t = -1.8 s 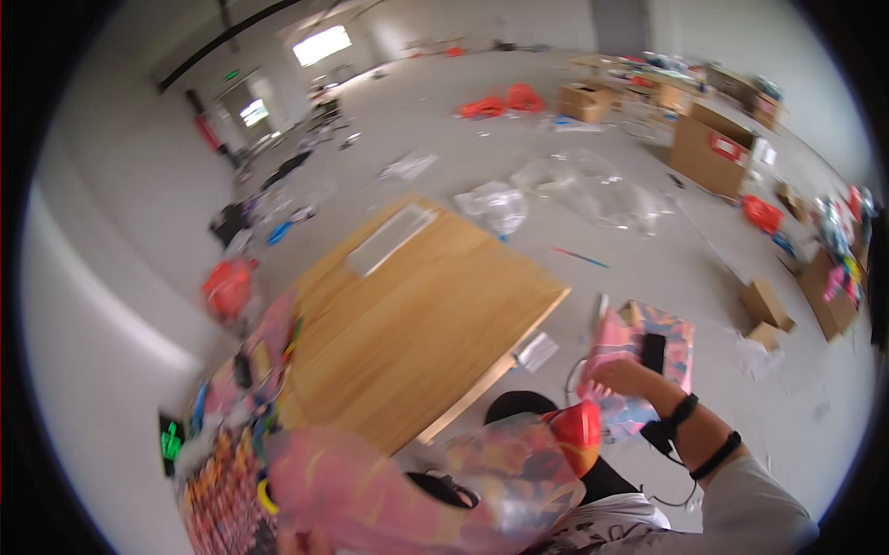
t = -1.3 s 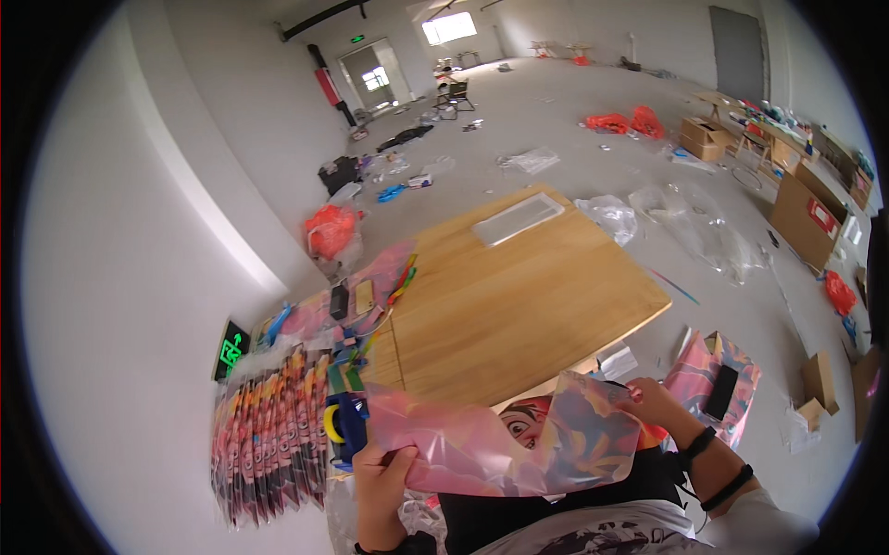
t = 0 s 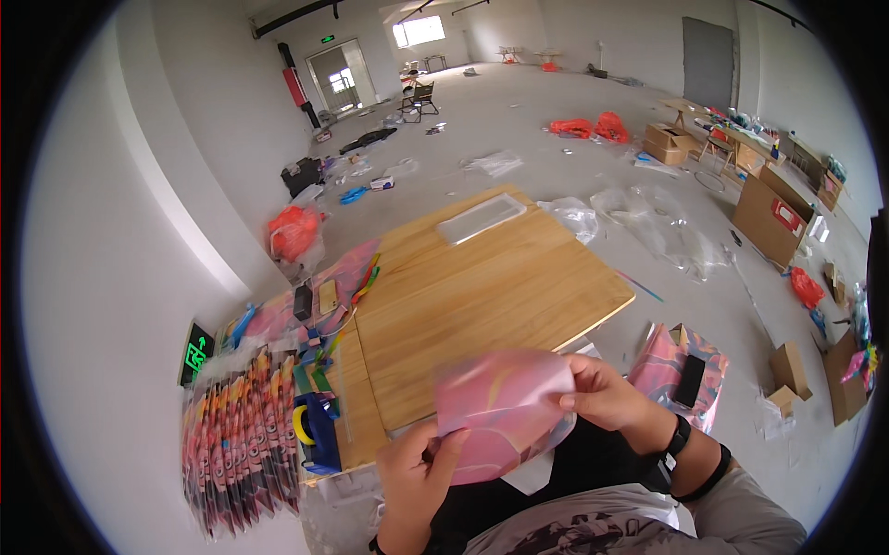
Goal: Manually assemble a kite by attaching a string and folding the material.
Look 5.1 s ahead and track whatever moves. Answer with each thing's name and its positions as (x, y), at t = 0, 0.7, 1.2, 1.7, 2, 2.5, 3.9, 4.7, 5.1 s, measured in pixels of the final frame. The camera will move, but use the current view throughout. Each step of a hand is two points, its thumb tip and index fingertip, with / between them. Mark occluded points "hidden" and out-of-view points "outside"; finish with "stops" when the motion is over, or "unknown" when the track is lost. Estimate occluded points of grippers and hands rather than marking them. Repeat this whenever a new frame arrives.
pink cartoon-printed kite sheet: (503, 416) (571, 371) (562, 373) (491, 338) (470, 349) (467, 341) (467, 314) stops
left hand: (463, 431)/(453, 424) (490, 423)/(472, 414) (479, 392)/(481, 390) (411, 330)/(407, 328) (400, 334)/(394, 332) (478, 374)/(464, 345) unknown
right hand: (557, 397)/(541, 382) (664, 291)/(652, 283) (664, 318)/(657, 317) (621, 295)/(607, 286) (583, 310)/(576, 310) (559, 321)/(551, 323) (480, 407)/(461, 426) (534, 353)/(534, 323) (536, 336)/(545, 327)

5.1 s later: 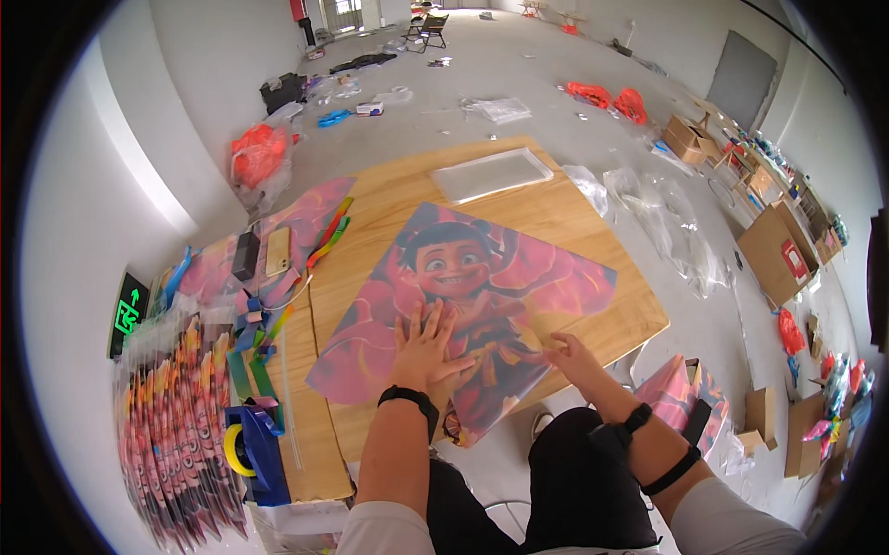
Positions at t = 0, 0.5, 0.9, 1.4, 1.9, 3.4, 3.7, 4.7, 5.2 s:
pink cartoon-printed kite sheet: (464, 305) (465, 305) (458, 300) (451, 294) (444, 289) (438, 296) stops
right hand: (544, 351)/(552, 335) (556, 444)/(546, 430) (584, 411)/(580, 400) (579, 408)/(573, 405) (577, 407)/(571, 404) (566, 396)/(560, 396) (573, 397)/(568, 397) (606, 436)/(599, 438) (571, 477)/(564, 466)

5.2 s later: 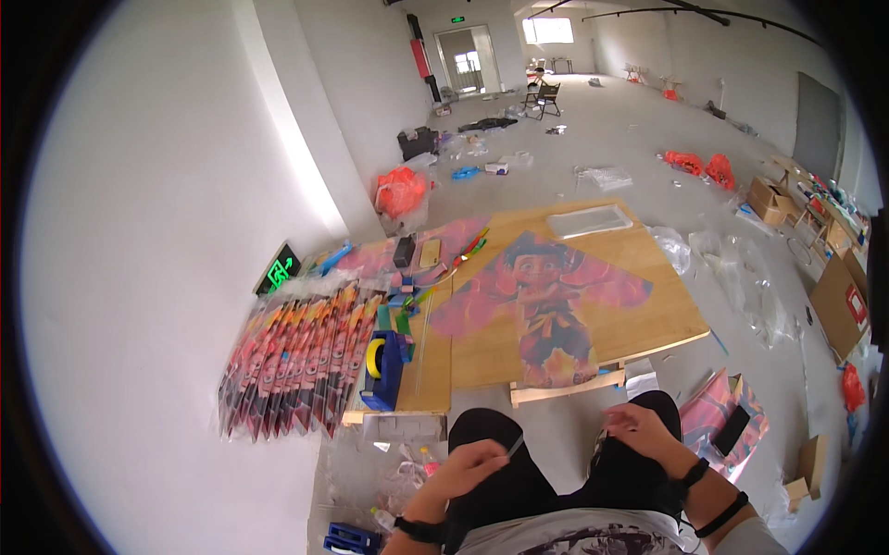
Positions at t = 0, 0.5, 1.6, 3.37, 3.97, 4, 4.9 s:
thin white kite rod: (515, 445) (607, 421) (687, 377) (532, 402) (522, 322) (520, 317) (539, 289)
left hand: (506, 459)/(505, 459) (491, 434)/(488, 432) (430, 438)/(426, 433) (441, 377)/(435, 354) (515, 330)/(500, 316) (515, 321)/(502, 309) (528, 282)/(528, 275)
right hand: (615, 424)/(611, 415) (604, 424)/(595, 430) (640, 426)/(631, 427) (634, 445)/(621, 436) (584, 431)/(567, 404) (577, 426)/(561, 396) (544, 369)/(544, 363)

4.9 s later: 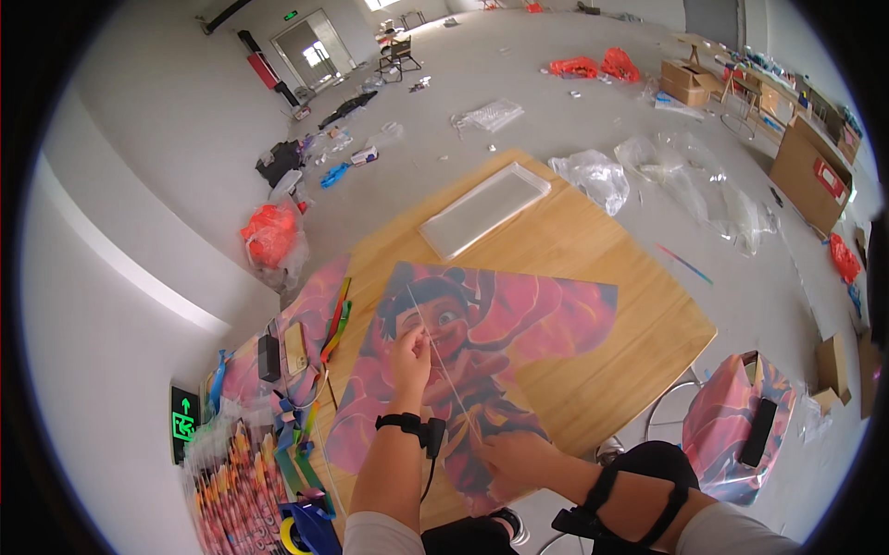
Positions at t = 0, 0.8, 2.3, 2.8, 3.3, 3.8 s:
thin white kite rod: (442, 364) (436, 342) (429, 329) stops
left hand: (427, 339)/(424, 327) (427, 344)/(420, 321) (433, 345)/(423, 321) (431, 347)/(420, 322) (416, 345)/(395, 320) (280, 495)/(269, 472)
right hand: (494, 470)/(491, 460) (481, 428)/(474, 408) (475, 408)/(476, 395) (471, 406)/(475, 397) (478, 389)/(475, 377) (521, 393)/(521, 376)

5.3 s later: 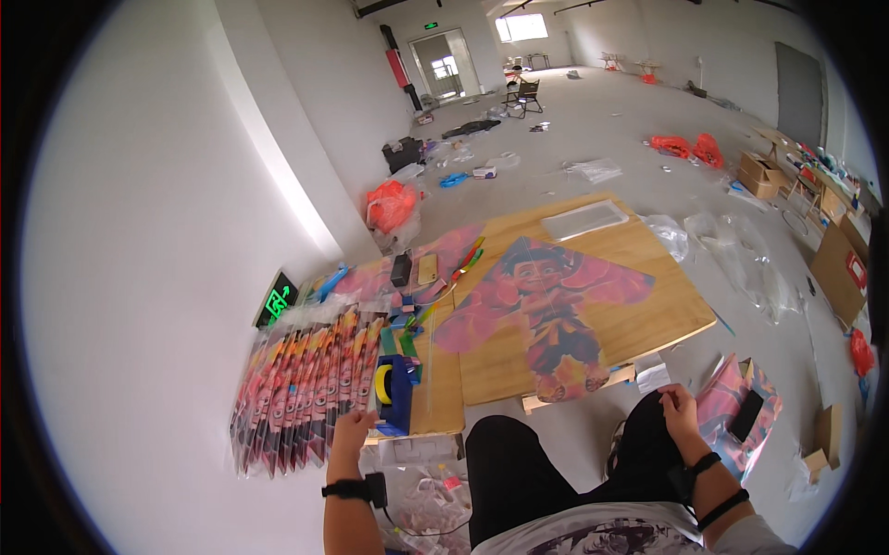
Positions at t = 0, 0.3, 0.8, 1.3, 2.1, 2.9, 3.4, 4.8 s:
piece of clear tape: hidden hidden hidden (393, 427) (443, 288) (564, 399) (540, 372) (538, 309)
left hand: (373, 414)/(373, 423) (373, 500)/(373, 507) outside outside (443, 513)/(433, 484) (557, 402)/(552, 396) (529, 384)/(521, 367) (528, 308)/(511, 282)
right hand: (665, 395)/(661, 392) (663, 396)/(659, 394) (495, 424)/(491, 425) (391, 423)/(393, 431) (461, 283)/(438, 291) (601, 396)/(563, 394) (587, 408)/(561, 407) (609, 462)/(605, 449)

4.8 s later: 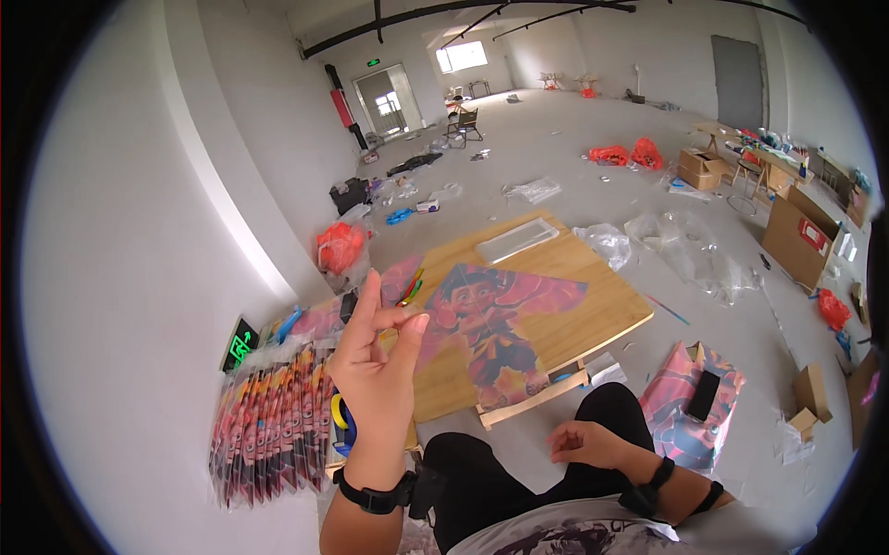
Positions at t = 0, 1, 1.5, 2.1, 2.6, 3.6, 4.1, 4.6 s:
piece of clear tape: (426, 318) (419, 272) (438, 254) (451, 273) stops
left hand: (418, 317)/(401, 298) (415, 277)/(407, 272) (436, 253)/(433, 255) (450, 272)/(446, 274) (450, 267)/(446, 269) (451, 267)/(446, 269) (451, 269)/(439, 262) (453, 273)/(442, 263)
right hand: (556, 458)/(551, 447) (557, 440)/(555, 436) (525, 394)/(515, 384) (504, 332)/(484, 343) (504, 328)/(486, 337) stops

